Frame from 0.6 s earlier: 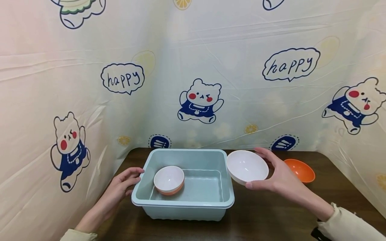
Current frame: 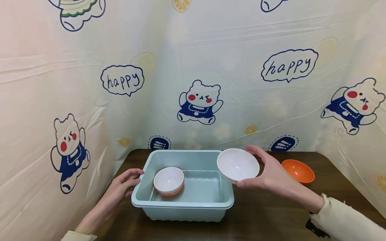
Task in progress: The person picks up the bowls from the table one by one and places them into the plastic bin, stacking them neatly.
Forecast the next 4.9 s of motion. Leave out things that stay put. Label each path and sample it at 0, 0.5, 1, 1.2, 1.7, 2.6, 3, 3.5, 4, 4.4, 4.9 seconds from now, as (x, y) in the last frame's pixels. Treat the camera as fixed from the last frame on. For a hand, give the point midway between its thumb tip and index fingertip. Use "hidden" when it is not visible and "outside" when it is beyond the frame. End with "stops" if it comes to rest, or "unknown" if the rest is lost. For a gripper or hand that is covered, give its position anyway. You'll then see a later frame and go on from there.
white bowl: (238, 165) (225, 164) (214, 163) (211, 162) (204, 161) (188, 158) (184, 157) (177, 156) (171, 156) (165, 157) (163, 158)
right hand: (236, 163) (223, 162) (211, 161) (208, 161) (201, 159) (186, 155) (181, 154) (175, 153) (169, 153) (163, 154) (160, 155)

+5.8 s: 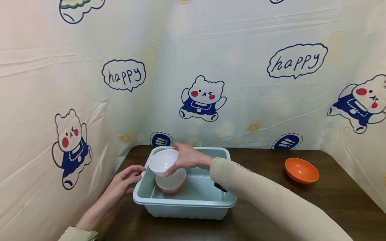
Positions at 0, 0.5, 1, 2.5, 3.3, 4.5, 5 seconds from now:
white bowl: (163, 162) (166, 166) (166, 168) (166, 173) (166, 174) stops
right hand: (161, 158) (163, 163) (163, 166) (164, 172) (163, 175) (164, 178) (166, 175)

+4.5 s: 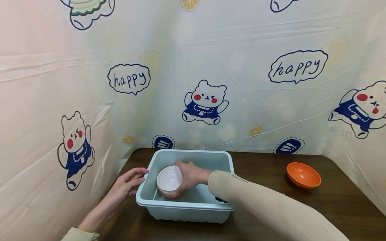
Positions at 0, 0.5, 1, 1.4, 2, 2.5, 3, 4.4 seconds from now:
right hand: (166, 181) (168, 177) (169, 177) (165, 173) (166, 179) (172, 179) (180, 182) (206, 185)

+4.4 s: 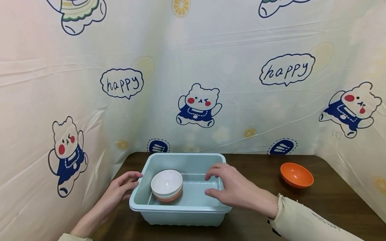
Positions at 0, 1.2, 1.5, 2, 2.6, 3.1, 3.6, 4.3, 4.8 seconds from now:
right hand: (199, 188) (217, 188) (221, 187) (228, 186) (240, 184) (249, 184) (262, 183) (280, 178) (290, 173)

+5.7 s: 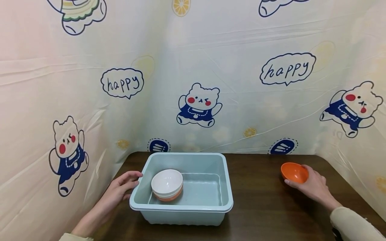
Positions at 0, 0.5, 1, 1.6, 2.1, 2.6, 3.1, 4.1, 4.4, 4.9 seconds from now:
orange bowl: (296, 174) (295, 175) (294, 176) (295, 176) (293, 176) (292, 173) (289, 173) (283, 175) (280, 175) (278, 173)
right hand: (292, 172) (293, 174) (292, 175) (291, 174) (291, 174) (289, 173) (286, 172) (279, 174) (276, 174) (274, 171)

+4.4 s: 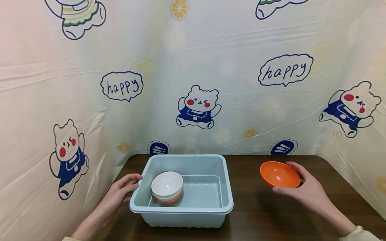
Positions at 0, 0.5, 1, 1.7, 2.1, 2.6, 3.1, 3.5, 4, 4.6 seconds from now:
orange bowl: (280, 175) (278, 174) (273, 172) (264, 171) (256, 169) (242, 166) (229, 162) (220, 160) (210, 159) (199, 158)
right hand: (276, 174) (274, 172) (270, 170) (261, 168) (252, 166) (238, 164) (226, 160) (217, 159) (207, 157) (195, 155)

